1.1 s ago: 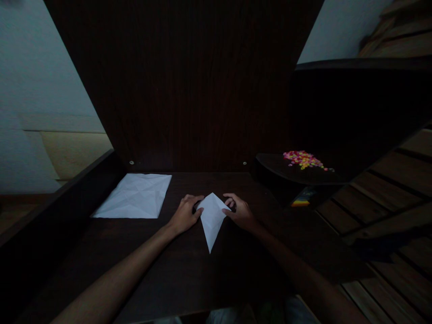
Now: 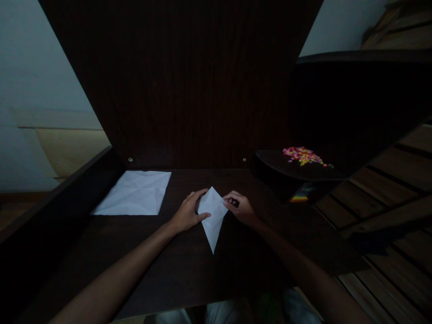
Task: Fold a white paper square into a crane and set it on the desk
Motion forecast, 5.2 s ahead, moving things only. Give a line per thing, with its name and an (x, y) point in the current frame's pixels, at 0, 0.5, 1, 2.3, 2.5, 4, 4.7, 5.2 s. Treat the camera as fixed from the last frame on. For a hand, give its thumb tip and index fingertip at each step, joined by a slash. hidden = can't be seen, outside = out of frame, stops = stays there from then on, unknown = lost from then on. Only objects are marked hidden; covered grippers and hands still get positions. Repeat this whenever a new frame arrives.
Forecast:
white folded origami paper: (213, 215) (213, 216) (213, 215) (206, 203) (206, 202) (211, 204) stops
left hand: (209, 215)/(209, 189) (209, 215)/(208, 190) (208, 222)/(211, 203) (198, 207)/(204, 208) (203, 209)/(208, 211) (211, 222)/(215, 205) (213, 218)/(217, 206) (212, 217)/(215, 203)
right hand: (224, 202)/(221, 202) (221, 216)/(218, 202) (221, 215)/(217, 201) (221, 210)/(214, 208) (221, 211)/(214, 208) (221, 217)/(213, 211) (220, 215)/(216, 205) (221, 214)/(215, 202)

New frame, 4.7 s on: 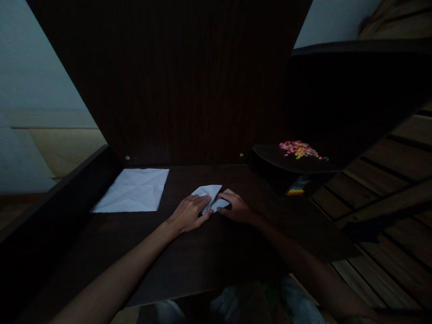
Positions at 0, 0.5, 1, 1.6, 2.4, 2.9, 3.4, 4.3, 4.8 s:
white folded origami paper: (210, 199) (208, 199) (208, 200) (211, 202) (210, 205) (209, 205) (210, 208) (210, 204) (211, 204)
left hand: (211, 212)/(214, 201) (210, 212)/(213, 198) (209, 212)/(213, 195) (212, 215)/(218, 199) (214, 214)/(216, 204) (214, 212)/(212, 202) (211, 206)/(208, 209) (212, 216)/(212, 213) (214, 215)/(215, 210)
right hand: (218, 209)/(214, 200) (219, 208)/(213, 197) (218, 208)/(214, 200) (218, 212)/(215, 187) (219, 203)/(214, 200) (218, 205)/(215, 207) (218, 205)/(218, 208) (218, 211)/(214, 192) (217, 208)/(213, 196)

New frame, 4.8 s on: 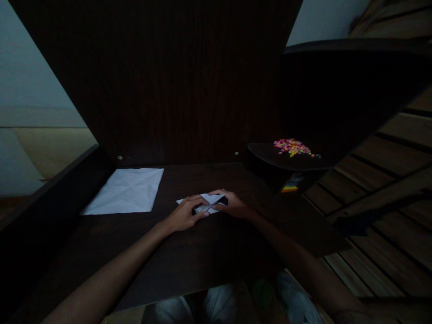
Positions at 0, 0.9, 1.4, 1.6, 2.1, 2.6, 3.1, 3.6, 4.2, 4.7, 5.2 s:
white folded origami paper: (206, 203) (206, 204) (207, 204) (207, 204) (205, 202) (203, 200) (202, 200) (200, 200) (202, 201) (198, 198) (197, 197)
left hand: (209, 214)/(210, 209) (210, 212)/(214, 211) (208, 206)/(211, 195) (206, 204)/(209, 192) (204, 203)/(207, 193) (204, 205)/(208, 199) (203, 205)/(207, 197) (202, 210)/(208, 197) (207, 211)/(203, 196) (206, 213)/(195, 200) (208, 222)/(195, 209)
right hand: (212, 207)/(208, 195) (213, 207)/(209, 199) (217, 203)/(216, 204) (219, 201)/(219, 203) (221, 199)/(222, 200) (217, 205)/(218, 206) (218, 202)/(217, 204) (203, 216)/(198, 196) (208, 209)/(202, 195) (207, 195)/(203, 185) (205, 188)/(207, 178)

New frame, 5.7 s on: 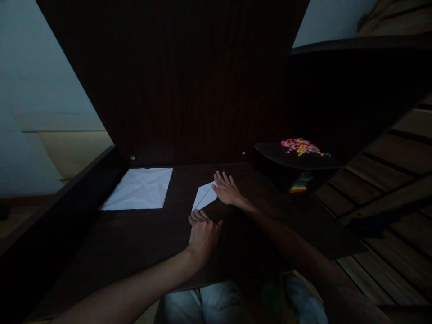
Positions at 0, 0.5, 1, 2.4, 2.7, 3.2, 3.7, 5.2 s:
white folded origami paper: (205, 196) (203, 195) (201, 191) (201, 187) (204, 190) (206, 192) stops
left hand: (217, 219)/(202, 212) (226, 221)/(219, 201) (212, 203)/(207, 193) (203, 195)/(202, 190) (206, 199)/(206, 195) (205, 195)/(206, 181) stops
right hand: (212, 186)/(213, 176) (214, 185)/(215, 177) (216, 186)/(213, 185) (217, 190)/(209, 190) (210, 199)/(208, 197) (210, 196)/(212, 198) (211, 194)/(211, 194) (210, 194)/(205, 186)

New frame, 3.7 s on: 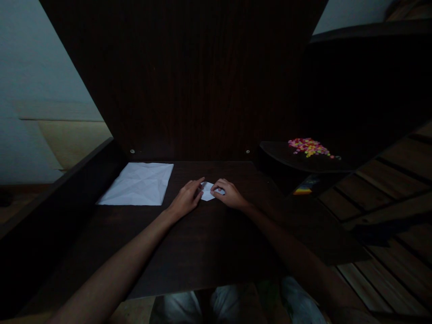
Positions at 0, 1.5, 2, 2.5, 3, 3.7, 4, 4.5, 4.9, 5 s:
white folded origami paper: (207, 191) (208, 191) (208, 192) (208, 192) (207, 196) (205, 196) (206, 197) (211, 182) (208, 187) (207, 188)
left hand: (202, 193)/(207, 179) (204, 194)/(207, 181) (204, 196)/(209, 193) (208, 200)/(209, 194) (207, 198)/(209, 198) (203, 195)/(200, 188) (203, 195)/(200, 188) (205, 190)/(204, 175) (199, 195)/(208, 190) (199, 196)/(206, 192)
right hand: (212, 193)/(212, 193) (211, 193)/(206, 184) (210, 195)/(209, 195) (213, 194)/(213, 191) (211, 194)/(218, 192) (209, 197)/(213, 191) (210, 195)/(212, 190) (208, 191)/(210, 192) (207, 200)/(218, 209) (208, 206)/(220, 212)

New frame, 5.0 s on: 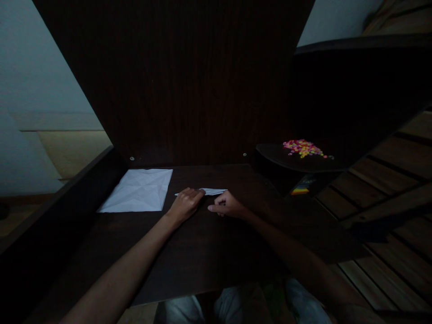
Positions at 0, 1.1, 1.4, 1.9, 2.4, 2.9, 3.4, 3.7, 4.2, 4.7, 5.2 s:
white folded origami paper: (206, 192) (206, 196) (207, 195) (207, 194) (208, 193) (209, 195) (208, 198) (208, 199) (208, 202) (208, 206) (206, 200)
left hand: (199, 199)/(206, 195) (204, 206)/(206, 205) (204, 200)/(207, 199) (200, 200)/(208, 198) (198, 201)/(210, 202) (200, 202)/(209, 201) (202, 201)/(209, 196) (202, 201)/(208, 197) (208, 204)/(206, 208) (207, 205)/(210, 206) (204, 201)/(207, 195)
right hand: (208, 209)/(220, 215) (210, 206)/(209, 204) (211, 199)/(210, 199) (212, 197)/(210, 191) (213, 197)/(207, 185) (212, 198)/(207, 185) (211, 199)/(207, 199) (209, 198)/(208, 198) (212, 196)/(209, 194) (211, 196)/(211, 199) (209, 202)/(205, 192)

